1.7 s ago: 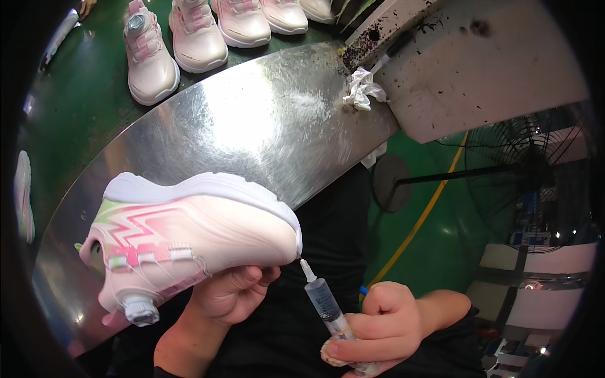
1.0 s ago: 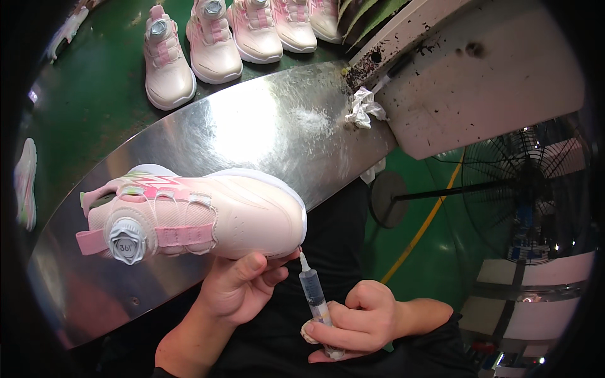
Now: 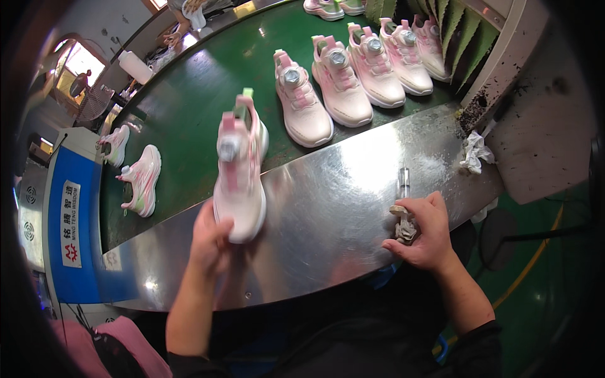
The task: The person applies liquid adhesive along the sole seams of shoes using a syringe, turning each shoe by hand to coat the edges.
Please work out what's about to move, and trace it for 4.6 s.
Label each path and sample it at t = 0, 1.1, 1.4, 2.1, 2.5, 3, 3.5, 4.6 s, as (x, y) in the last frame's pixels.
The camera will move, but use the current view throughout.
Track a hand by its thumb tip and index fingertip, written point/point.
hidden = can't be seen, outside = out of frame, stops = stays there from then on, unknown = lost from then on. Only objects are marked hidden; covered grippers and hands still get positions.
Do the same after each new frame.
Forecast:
pink and white sneaker: (240, 170) (279, 113) stops
pink and white sneaker: (144, 180) (149, 180) (167, 197) (245, 235) (236, 252) (196, 275) (170, 271) (233, 250)
glue syringe with crumpled rag: (405, 200) (405, 197) (421, 194) (449, 202) (433, 223) (322, 293) (280, 292) (328, 274)
left hand: (233, 219)/(235, 194) (153, 188)/(135, 180) (162, 209)/(145, 194) (213, 193)/(219, 200) (229, 209)/(229, 176) (243, 274)/(240, 217) (249, 293)/(237, 236) (216, 245)/(235, 196)
right hand: (387, 243)/(400, 205) (381, 242)/(404, 205) (406, 232)/(425, 191) (456, 231)/(457, 191) (439, 298)/(446, 226) (470, 372)/(338, 306) outside/(294, 312) (418, 351)/(346, 289)

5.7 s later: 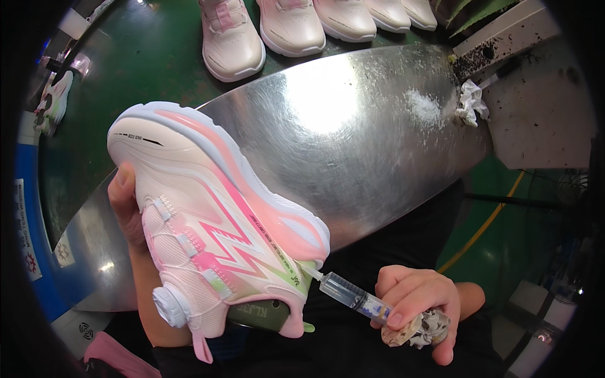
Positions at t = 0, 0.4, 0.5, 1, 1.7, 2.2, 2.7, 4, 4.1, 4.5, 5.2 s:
pink and white sneaker: (216, 222) (215, 228) (209, 234) (201, 233) (219, 264) (239, 269) (267, 269) (310, 242) (309, 243) (280, 225) (145, 85)
glue syringe with crumpled rag: (359, 300) (360, 300) (356, 303) (348, 277) (325, 286) (332, 310) (401, 339) (407, 318) (403, 317) (437, 300) (393, 139)
left hand: (119, 167)/(161, 138) (115, 162)/(162, 136) (116, 162)/(160, 136) (109, 202)/(140, 189) (187, 322)/(147, 278) (257, 348)/(257, 296) (318, 322)/(326, 269) (364, 277)/(381, 231) (362, 273)/(382, 234) (362, 273)/(379, 240) (138, 154)/(142, 127)
right hand: (449, 365)/(388, 324) (443, 362)/(387, 322) (440, 362)/(384, 321) (411, 354)/(369, 303) (373, 366)/(337, 313) outside/(357, 343) outside/(423, 366) (391, 354)/(397, 344) (385, 351)/(392, 343) (395, 353)/(421, 338) (371, 199)/(389, 149)

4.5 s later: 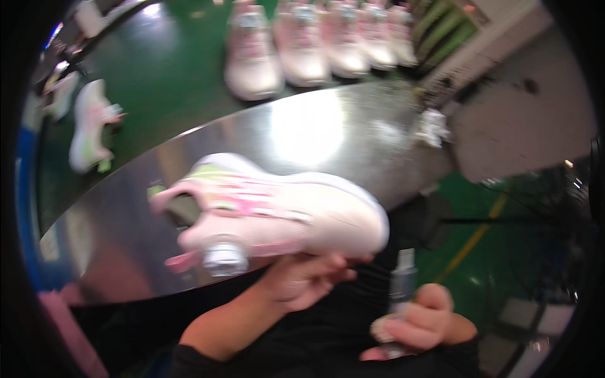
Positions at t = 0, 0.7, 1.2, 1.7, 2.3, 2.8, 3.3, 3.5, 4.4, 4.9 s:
pink and white sneaker: (269, 215) (172, 103) (228, 56) stops
pink and white sneaker: (93, 127) (93, 127) (93, 127) (99, 109) (92, 144) (168, 215) (187, 222) (200, 227) (168, 261) (148, 244)
glue syringe with crumpled rag: (402, 295) (364, 161) (373, 160) (369, 161) (372, 161) (382, 172) (397, 192) (398, 207) (256, 276) (292, 261)
left hand: (333, 265)/(348, 240) (157, 154)/(161, 133) (146, 131)/(142, 111) (108, 150)/(97, 110) (77, 174)/(73, 160) (127, 234)/(113, 198) (161, 156)/(165, 133) (163, 196)/(179, 139) (207, 270)/(189, 187) (185, 244)/(185, 163)
right hand: (366, 346)/(386, 326) (344, 210)/(360, 169) (350, 210)/(369, 171) (345, 211)/(366, 172) (345, 209)/(368, 171) (359, 226)/(381, 180) (384, 255)/(396, 199) (443, 311)/(407, 215) (509, 368)/(319, 324) (486, 357)/(346, 297)

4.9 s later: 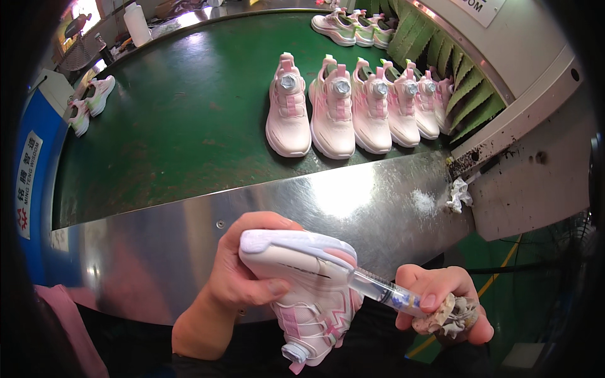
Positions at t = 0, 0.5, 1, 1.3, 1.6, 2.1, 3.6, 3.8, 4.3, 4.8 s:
pink and white sneaker: (304, 291) (305, 265) (284, 264) (277, 262) (276, 264) (258, 271) (312, 296) (327, 296) (349, 292) (356, 273)
glue syringe with crumpled rag: (389, 295) (378, 286) (378, 309) (382, 316) (380, 317) (376, 307) (394, 346) (414, 351) (430, 344) (412, 341)
left hand: (288, 287)/(292, 223) (266, 244)/(291, 207) (230, 213)/(257, 196) (223, 198)/(248, 191) (231, 196)/(256, 192) (209, 225)/(232, 221) (322, 353)/(329, 316) (344, 341)/(350, 305) (377, 321)/(380, 276) (382, 306)/(390, 276)
right hand: (494, 335)/(424, 309) (455, 338)/(396, 295) (445, 354)/(398, 322) (443, 356)/(402, 329) (442, 355)/(399, 329) (422, 355)/(391, 321) outside/(411, 359) outside/(430, 368) outside/(438, 365) outside/(406, 360)

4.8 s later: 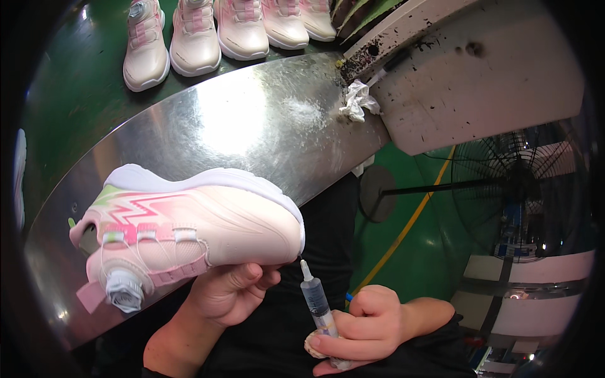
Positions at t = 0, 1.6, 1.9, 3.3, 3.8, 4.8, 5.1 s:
pink and white sneaker: (189, 230) (103, 63) stops
glue syringe with crumpled rag: (320, 310) hidden hidden hidden hidden (140, 294) (134, 296)
left hand: (250, 269)/(257, 222) (88, 157)/(103, 142) unknown
right hand: (320, 362)/(315, 343) (301, 297)/(286, 245) (307, 217)/(304, 205) (331, 181)/(316, 175) (332, 269)/(317, 200) (491, 376)/(159, 333) outside/(148, 332)

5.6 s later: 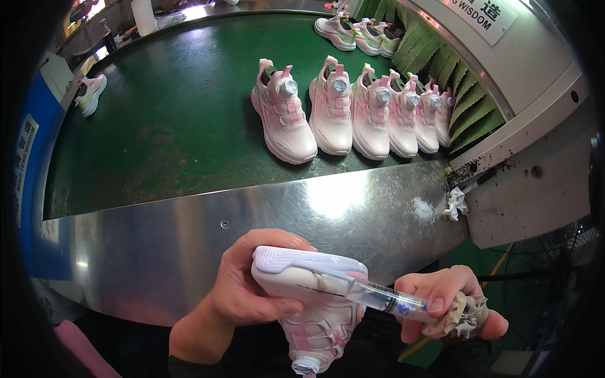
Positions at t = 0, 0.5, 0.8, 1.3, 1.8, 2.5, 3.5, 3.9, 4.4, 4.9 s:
pink and white sneaker: (314, 302) (312, 285) (318, 276) (310, 279) (304, 272) (283, 282) (311, 310) (310, 306) (338, 309) (358, 300)
glue syringe with crumpled rag: (391, 301) (390, 292) (381, 297) (375, 317) (380, 329) (373, 318) (360, 324) (370, 341) (419, 357) (427, 347)
left hand: (302, 313)/(299, 247) (278, 280)/(271, 222) (272, 258)/(283, 216) (219, 233)/(246, 208) (220, 208)/(248, 201) (182, 232)/(200, 230) (251, 376)/(242, 336) (287, 375)/(292, 336) (348, 347)/(348, 311) (377, 323)/(375, 287)
right hand: (510, 321)/(435, 311) (481, 330)/(422, 307) (460, 337)/(404, 311) (448, 356)/(397, 329) (440, 363)/(398, 342) (421, 361)/(388, 331) outside/(371, 339) outside/(388, 356) outside/(435, 372) outside/(437, 366)

